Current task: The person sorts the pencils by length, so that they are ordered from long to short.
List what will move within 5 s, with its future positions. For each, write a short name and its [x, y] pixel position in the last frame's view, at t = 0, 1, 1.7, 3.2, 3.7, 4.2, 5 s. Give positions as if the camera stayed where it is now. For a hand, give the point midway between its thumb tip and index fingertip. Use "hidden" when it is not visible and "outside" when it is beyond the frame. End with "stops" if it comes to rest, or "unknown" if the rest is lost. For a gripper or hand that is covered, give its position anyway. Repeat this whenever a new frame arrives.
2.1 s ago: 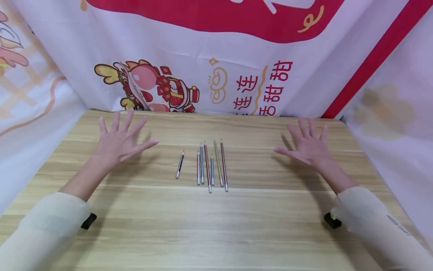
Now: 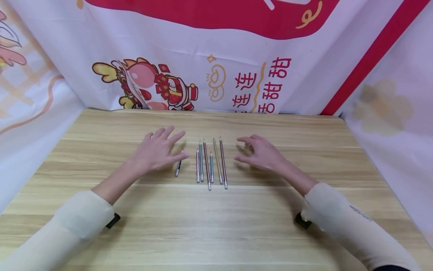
long dark red striped pencil: [223, 163] [223, 163] [225, 163] [233, 162] [241, 157] [249, 153] [258, 154]
left hand: [183, 142] [197, 150] [204, 153] [207, 154] [208, 156] [208, 158] [206, 159]
right hand: [232, 148] [218, 157] [217, 159] [226, 158] [234, 152] [243, 148] [252, 149]

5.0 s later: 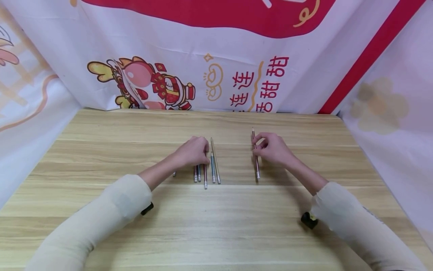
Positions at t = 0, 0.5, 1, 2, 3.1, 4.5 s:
long dark red striped pencil: [256, 154] [258, 154] [258, 154] [260, 154] [272, 155] [280, 156]
right hand: [250, 148] [251, 148] [252, 148] [253, 148] [266, 150] [274, 151]

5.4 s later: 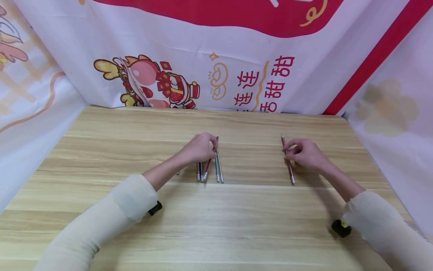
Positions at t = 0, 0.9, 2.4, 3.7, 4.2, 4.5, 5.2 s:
long red striped pencil: [210, 158] [233, 153] [251, 154] [261, 156] [264, 156] [265, 157] [269, 159]
left hand: [212, 154] [234, 148] [251, 150] [261, 151] [263, 152] [265, 152] [269, 155]

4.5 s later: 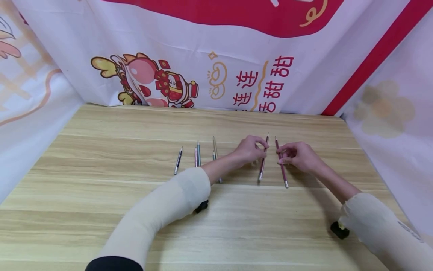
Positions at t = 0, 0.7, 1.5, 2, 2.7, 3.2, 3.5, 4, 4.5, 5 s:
long red striped pencil: [264, 157] [268, 159] [270, 161] stops
left hand: [264, 152] [268, 155] [268, 157] stops

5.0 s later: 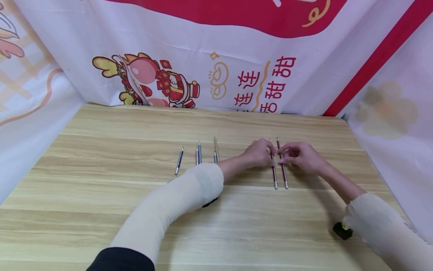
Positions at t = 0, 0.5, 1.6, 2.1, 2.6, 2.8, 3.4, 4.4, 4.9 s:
left hand: [272, 160] [268, 153] [245, 149] [227, 143] [216, 136] [212, 138] [206, 141] [199, 150] [199, 151]
right hand: [276, 156] [276, 152] [263, 152] [257, 152] [250, 153] [247, 155] [233, 155] [216, 153] [213, 153]

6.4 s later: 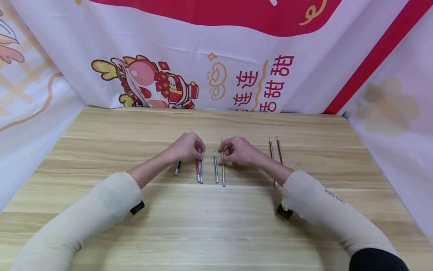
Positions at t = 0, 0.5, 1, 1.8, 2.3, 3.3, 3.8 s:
yellow pencil: [223, 163] [226, 162] [228, 161] [230, 159] [234, 158] [245, 158] [251, 157]
right hand: [215, 157] [217, 157] [219, 156] [222, 155] [227, 154] [238, 152] [244, 152]

